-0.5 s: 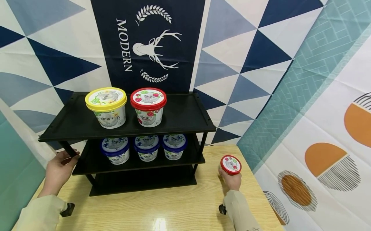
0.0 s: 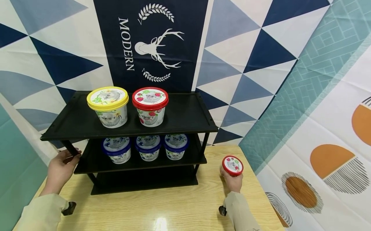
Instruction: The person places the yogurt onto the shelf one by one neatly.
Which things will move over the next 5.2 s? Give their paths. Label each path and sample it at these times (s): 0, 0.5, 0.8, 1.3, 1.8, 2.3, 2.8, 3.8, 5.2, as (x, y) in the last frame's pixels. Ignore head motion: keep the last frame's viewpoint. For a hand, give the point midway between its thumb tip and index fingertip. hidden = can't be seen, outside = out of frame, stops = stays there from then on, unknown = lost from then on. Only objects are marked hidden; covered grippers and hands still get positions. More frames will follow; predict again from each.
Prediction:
red-lidded yogurt cup: hidden hidden (232, 166) (231, 168) (232, 164) (232, 160) (234, 158) (238, 153) (246, 138)

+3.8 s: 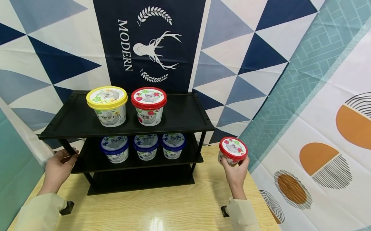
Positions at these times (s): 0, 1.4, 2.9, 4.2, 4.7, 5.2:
red-lidded yogurt cup: (233, 151) (241, 137) (229, 116) (212, 109) (208, 108) (203, 106)
right hand: (239, 154) (248, 138) (234, 118) (218, 110) (214, 108) (209, 106)

